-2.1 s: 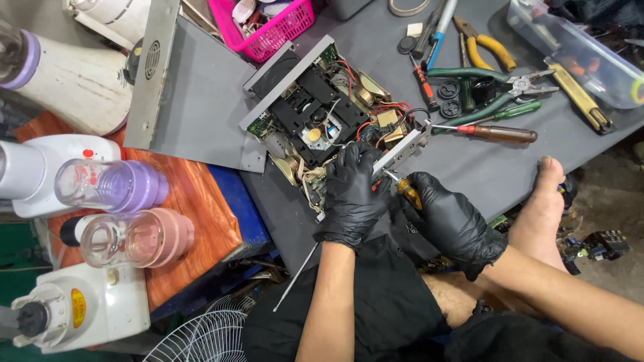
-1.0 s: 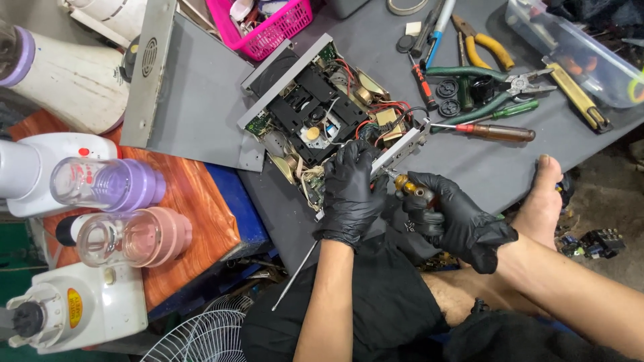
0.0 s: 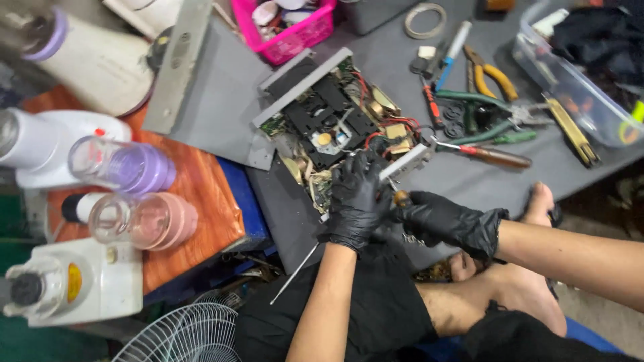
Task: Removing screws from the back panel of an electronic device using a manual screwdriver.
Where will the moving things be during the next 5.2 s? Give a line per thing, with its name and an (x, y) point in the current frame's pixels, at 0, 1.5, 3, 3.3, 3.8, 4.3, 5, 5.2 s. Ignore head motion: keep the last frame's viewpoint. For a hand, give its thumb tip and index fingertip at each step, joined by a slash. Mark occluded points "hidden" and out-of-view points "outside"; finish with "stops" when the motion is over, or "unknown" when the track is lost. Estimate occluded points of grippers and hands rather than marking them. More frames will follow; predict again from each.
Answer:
opened disc player chassis: (340, 134) (326, 140) (337, 136) stops
left hand: (386, 193)/(381, 168) (374, 184)/(370, 162) (375, 188)/(378, 167) stops
right hand: (391, 213)/(398, 214) (394, 207)/(402, 201) (394, 205)/(397, 201) (380, 196)/(379, 207) (392, 195)/(389, 215) (402, 187)/(405, 210) (394, 193)/(395, 205) (394, 196)/(392, 208)

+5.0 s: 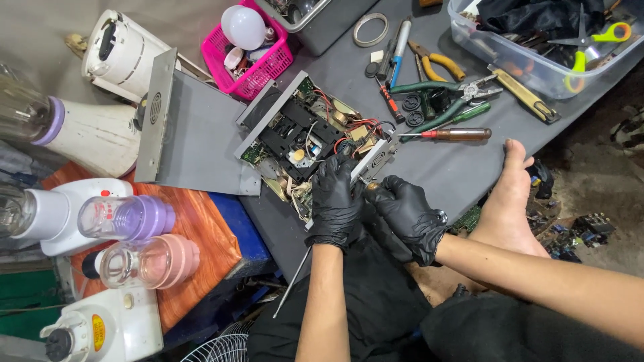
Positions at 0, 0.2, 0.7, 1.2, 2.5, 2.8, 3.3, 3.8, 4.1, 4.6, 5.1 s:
left hand: (358, 188)/(354, 167) (359, 188)/(354, 169) (358, 190)/(352, 169) (360, 191)/(355, 171) (358, 188)/(354, 164) (359, 189)/(355, 164) (360, 187)/(355, 162) (360, 187)/(355, 165) (360, 187)/(354, 162) (358, 185)/(307, 150) (360, 187)/(345, 164)
right hand: (372, 188)/(377, 200) (372, 190)/(374, 203) (371, 201)/(370, 197) (367, 189)/(370, 203) (368, 192)/(374, 199) (369, 193)/(374, 201) (366, 185)/(374, 201) (373, 187)/(381, 197) stops

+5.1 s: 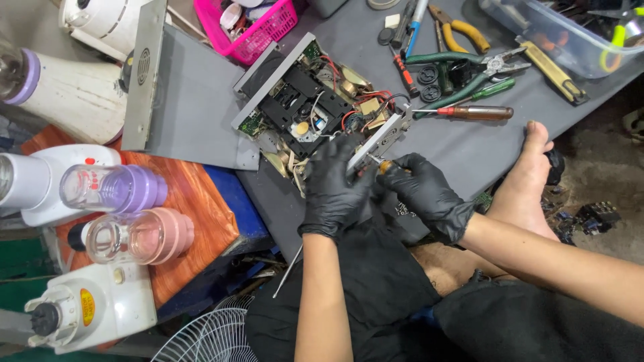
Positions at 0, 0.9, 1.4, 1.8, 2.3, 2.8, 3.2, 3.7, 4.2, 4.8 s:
stubby amber-handled screwdriver: (386, 167) (384, 168) (385, 168) (399, 159) (396, 159) (397, 158) (400, 158) (422, 148) (425, 152) (430, 181)
left hand: (372, 166)/(356, 140) (368, 166)/(366, 142) (370, 167)/(366, 142) (374, 164)/(366, 136) (371, 168)/(363, 140) (372, 169)/(362, 141) (375, 165)/(365, 133) (370, 160)/(359, 129) (386, 175)/(389, 162) (391, 195)/(389, 202)
right hand: (384, 169)/(390, 175) (379, 172)/(382, 186) (379, 168)/(382, 182) (394, 160)/(402, 168) (387, 161)/(399, 170) (387, 158)/(393, 172) (391, 155)/(398, 169) (418, 158)/(415, 137) (533, 130)/(494, 133) (444, 168)/(437, 169)

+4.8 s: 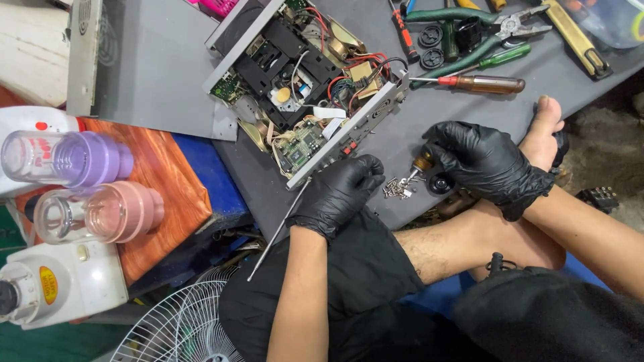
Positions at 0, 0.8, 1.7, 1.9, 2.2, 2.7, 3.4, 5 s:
left hand: (378, 177)/(375, 185) (402, 187)/(404, 184) (396, 158)/(406, 151) (398, 161)/(402, 155) (395, 159)/(397, 153) (382, 164)/(385, 157) (385, 174)/(392, 150) (328, 143)/(337, 113)
right hand: (439, 147)/(432, 149) (554, 102)/(519, 113) (414, 158)/(419, 146) (420, 164)/(413, 152) (409, 148)/(407, 159) (476, 122)/(445, 141) (430, 141)/(436, 155) (397, 131)/(411, 133)

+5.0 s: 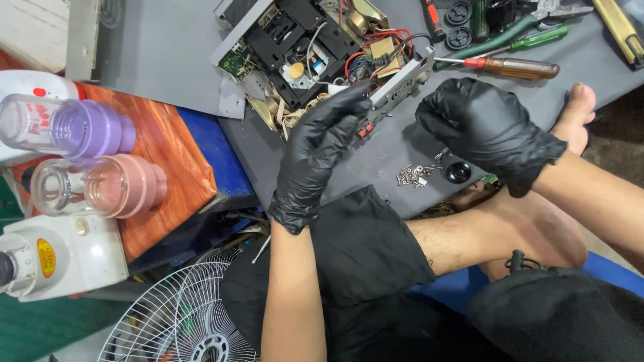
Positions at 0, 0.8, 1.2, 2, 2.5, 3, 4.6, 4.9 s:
left hand: (354, 117)/(365, 84) (346, 117)/(343, 90) (349, 117)/(347, 92) (391, 135)/(402, 132) (388, 132)/(390, 133) (390, 130)/(391, 130) (376, 132)/(370, 136) (385, 137)/(379, 140)
right hand: (421, 112)/(436, 114) (391, 122)/(403, 119) (392, 127)/(401, 121) (413, 128)/(411, 141) (520, 115)/(558, 99) (466, 140)/(485, 126) (459, 91)/(451, 90) (419, 126)/(408, 130)

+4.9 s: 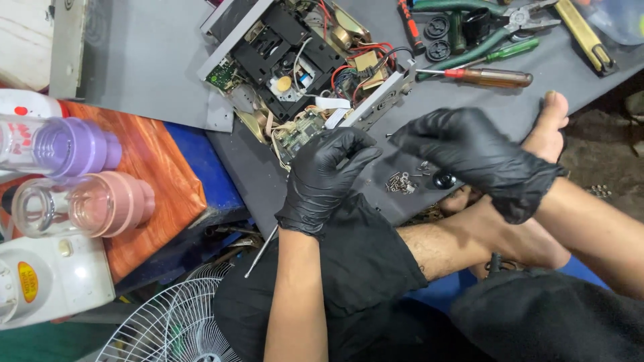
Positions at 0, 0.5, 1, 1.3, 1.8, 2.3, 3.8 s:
left hand: (376, 148)/(371, 151) (366, 154)/(364, 154) (353, 157)/(349, 150) (351, 156)/(337, 120) (346, 148)/(336, 116) (344, 145)/(339, 124) (338, 140)/(338, 122)
right hand: (408, 136)/(398, 140) (377, 153)/(373, 155) (357, 158)/(355, 161) (348, 156)/(348, 161) (350, 150)/(344, 151) (353, 153)/(345, 153) (348, 158)/(347, 150)

